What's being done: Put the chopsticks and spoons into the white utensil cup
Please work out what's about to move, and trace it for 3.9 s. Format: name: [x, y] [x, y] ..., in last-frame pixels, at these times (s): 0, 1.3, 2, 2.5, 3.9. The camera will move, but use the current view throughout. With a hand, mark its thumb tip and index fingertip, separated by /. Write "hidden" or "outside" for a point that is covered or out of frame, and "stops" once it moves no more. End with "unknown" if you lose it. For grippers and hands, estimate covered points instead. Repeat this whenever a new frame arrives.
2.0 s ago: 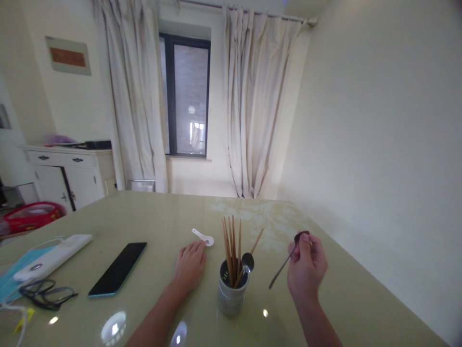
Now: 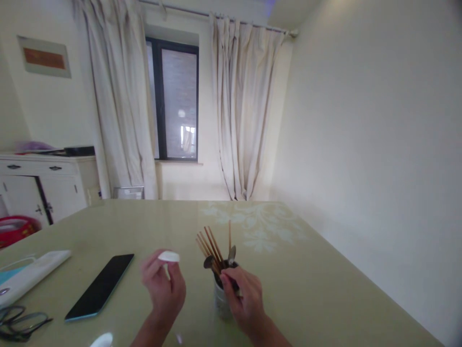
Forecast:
white utensil cup: [223, 299] [226, 301] [226, 301] [226, 300] [261, 254]
white ceramic spoon: [168, 257] [234, 273] [228, 281] [229, 280] [265, 241]
oval metal spoon: [232, 257] [232, 257] [232, 257] [232, 257] [274, 231]
round metal spoon: [209, 263] [209, 263] [209, 263] [209, 263] [256, 223]
bunch of wooden chopsticks: [212, 251] [212, 251] [212, 251] [212, 251] [264, 220]
left hand: [171, 258]/[173, 260] [210, 276]/[217, 266] [210, 273]/[219, 267] [213, 275]/[221, 272] [219, 279]/[222, 273]
right hand: [225, 278]/[220, 277] [230, 269]/[227, 264] [232, 270]/[227, 279] [233, 271]/[228, 274] [258, 242]/[265, 239]

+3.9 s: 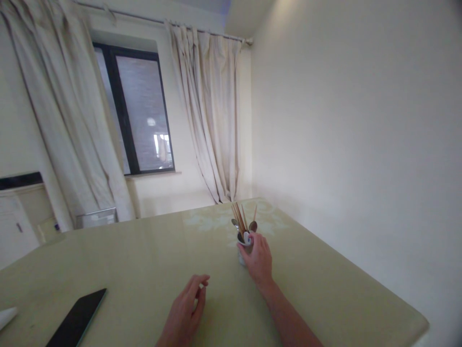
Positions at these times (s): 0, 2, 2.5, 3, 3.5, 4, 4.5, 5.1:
white utensil cup: [244, 252] [265, 245] [262, 242] [260, 239] [258, 240] [258, 239] [258, 240] [216, 274]
white ceramic spoon: [247, 238] [266, 233] hidden hidden hidden hidden hidden [218, 256]
oval metal spoon: [253, 227] [260, 218] [260, 218] [259, 217] [257, 217] [257, 218] [258, 217] [206, 239]
round metal spoon: [235, 224] [274, 227] [274, 227] [273, 226] [272, 227] [271, 227] [272, 227] [226, 244]
bunch of wooden chopsticks: [240, 220] [265, 214] [265, 214] [265, 213] [263, 214] [263, 214] [264, 214] [213, 234]
left hand: [206, 288]/[209, 281] [222, 315]/[231, 297] [208, 291]/[215, 285] [207, 289]/[213, 286] [206, 288]/[214, 285] [207, 290]/[215, 287] [206, 289]/[214, 286] [194, 270]/[196, 267]
right hand: [241, 240]/[247, 237] [189, 313]/[190, 291] [250, 237]/[249, 232] [260, 239]/[258, 233] [259, 238]/[256, 235] [259, 237]/[255, 235] [259, 236]/[256, 235] [217, 267]/[213, 267]

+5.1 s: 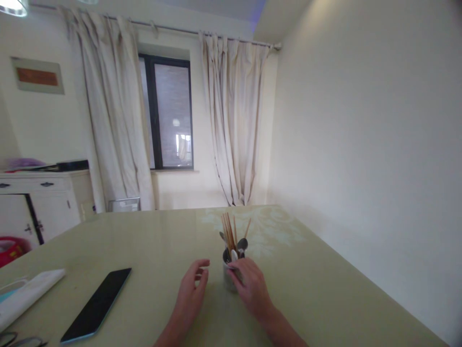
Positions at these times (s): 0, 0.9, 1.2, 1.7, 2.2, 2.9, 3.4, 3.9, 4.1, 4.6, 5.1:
white utensil cup: [230, 275] [210, 309] [210, 309] [211, 308] [210, 309] [211, 305] stops
white ceramic spoon: [234, 256] [213, 286] [211, 289] [208, 294] [208, 285] [212, 278] stops
oval metal spoon: [223, 238] [215, 262] [210, 264] [215, 264] [223, 263] [226, 261] stops
round metal spoon: [242, 246] [210, 267] [195, 277] [195, 276] [209, 260] [220, 251] stops
bunch of wooden chopsticks: [230, 234] [196, 264] [196, 263] [209, 262] [192, 228] [177, 262] [166, 248] [194, 255] [195, 262] [195, 272] [194, 276]
left hand: [208, 267]/[210, 264] [195, 278]/[206, 249] [184, 265]/[197, 244] [206, 235]/[208, 246] [170, 190]/[173, 204] [185, 245]/[183, 250] [176, 250]/[175, 249] [178, 273]/[187, 263] [180, 275]/[192, 270] [187, 280]/[191, 262] [200, 280]/[192, 261]
right hand: [231, 267]/[226, 267] [216, 306]/[214, 303] [219, 308]/[218, 304] [215, 307]/[216, 302] [215, 303]/[217, 299] [220, 296]/[220, 295] [221, 295]/[222, 295] [220, 293]/[222, 294] [220, 294]/[221, 294] [220, 295]/[220, 295] [216, 292]/[217, 295]

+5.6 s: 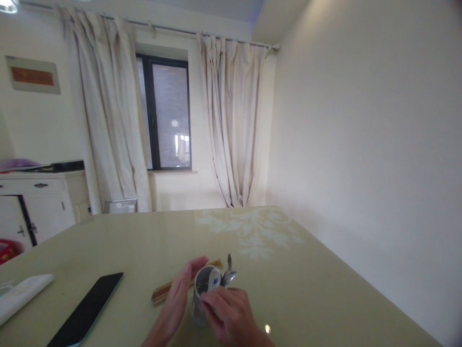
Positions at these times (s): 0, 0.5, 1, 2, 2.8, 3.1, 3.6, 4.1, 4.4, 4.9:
white utensil cup: [203, 299] [208, 310] [213, 318] [217, 321] stops
white ceramic spoon: [214, 280] [210, 285] [213, 292] [216, 292] [216, 300] stops
oval metal spoon: [229, 278] [223, 276] [231, 273] [231, 277] [232, 257] [226, 258] [217, 264] [211, 265] [189, 256] [192, 264]
round metal spoon: [229, 264] [224, 263] [224, 263] [224, 263] [224, 263] [224, 263] [224, 263] [224, 263] [224, 263] [227, 275]
left hand: [189, 264]/[203, 259] [207, 271]/[211, 273] [212, 281]/[216, 275] [217, 290]/[220, 275] [216, 287]/[221, 274] [213, 279]/[220, 277] [207, 272]/[211, 270] [191, 262]/[192, 264] [176, 257]/[176, 259] [175, 269]/[177, 269]
right hand: [204, 304]/[200, 303] [220, 283]/[220, 266] [226, 268]/[228, 258] [245, 252]/[245, 250] [254, 253]/[254, 249] [245, 253]/[247, 251] [239, 258]/[241, 252] [233, 258]/[231, 255] [249, 258]/[233, 258] [229, 263]/[228, 267]

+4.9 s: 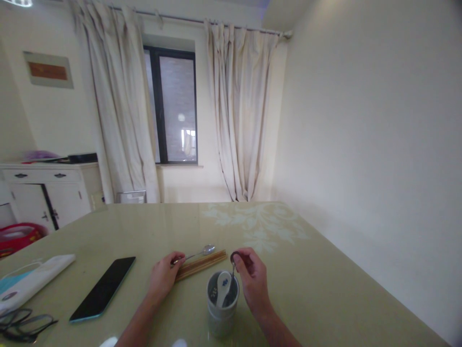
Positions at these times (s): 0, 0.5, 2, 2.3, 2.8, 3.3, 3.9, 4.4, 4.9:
white ceramic spoon: [223, 286] [223, 286] [223, 286] [223, 290] [225, 289] [226, 288] [244, 254] [221, 264] [188, 254]
round metal spoon: [235, 263] [248, 250] [194, 249] [196, 252] [198, 252] [196, 253] [200, 252] stops
left hand: [182, 258]/[184, 258] [182, 261]/[186, 264] [173, 258]/[179, 256] [175, 258]/[181, 258] [177, 258]/[182, 260] [183, 259]/[187, 261] [184, 257]/[188, 255] [208, 270]/[215, 269] [177, 256]/[180, 258]
right hand: [235, 254]/[233, 257] [260, 241]/[261, 242] [230, 266]/[228, 267] [225, 279]/[229, 270] [231, 277]/[229, 272] [229, 276]/[228, 273] [253, 241]/[253, 244] [227, 259]/[231, 261] [226, 261]/[228, 263]

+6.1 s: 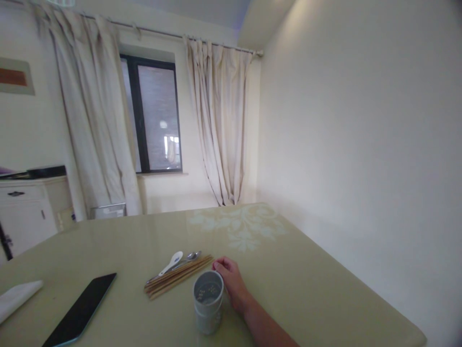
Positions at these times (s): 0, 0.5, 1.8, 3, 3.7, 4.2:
single wooden chopstick: hidden hidden [229, 243] [217, 269] stops
single wooden chopstick: hidden hidden hidden [205, 254] [238, 235] [247, 235]
right hand: [211, 261]/[212, 269] [211, 261]/[211, 269] [241, 233]/[237, 240] [225, 246]/[216, 262] [246, 233]/[245, 232] [261, 230]/[258, 229]

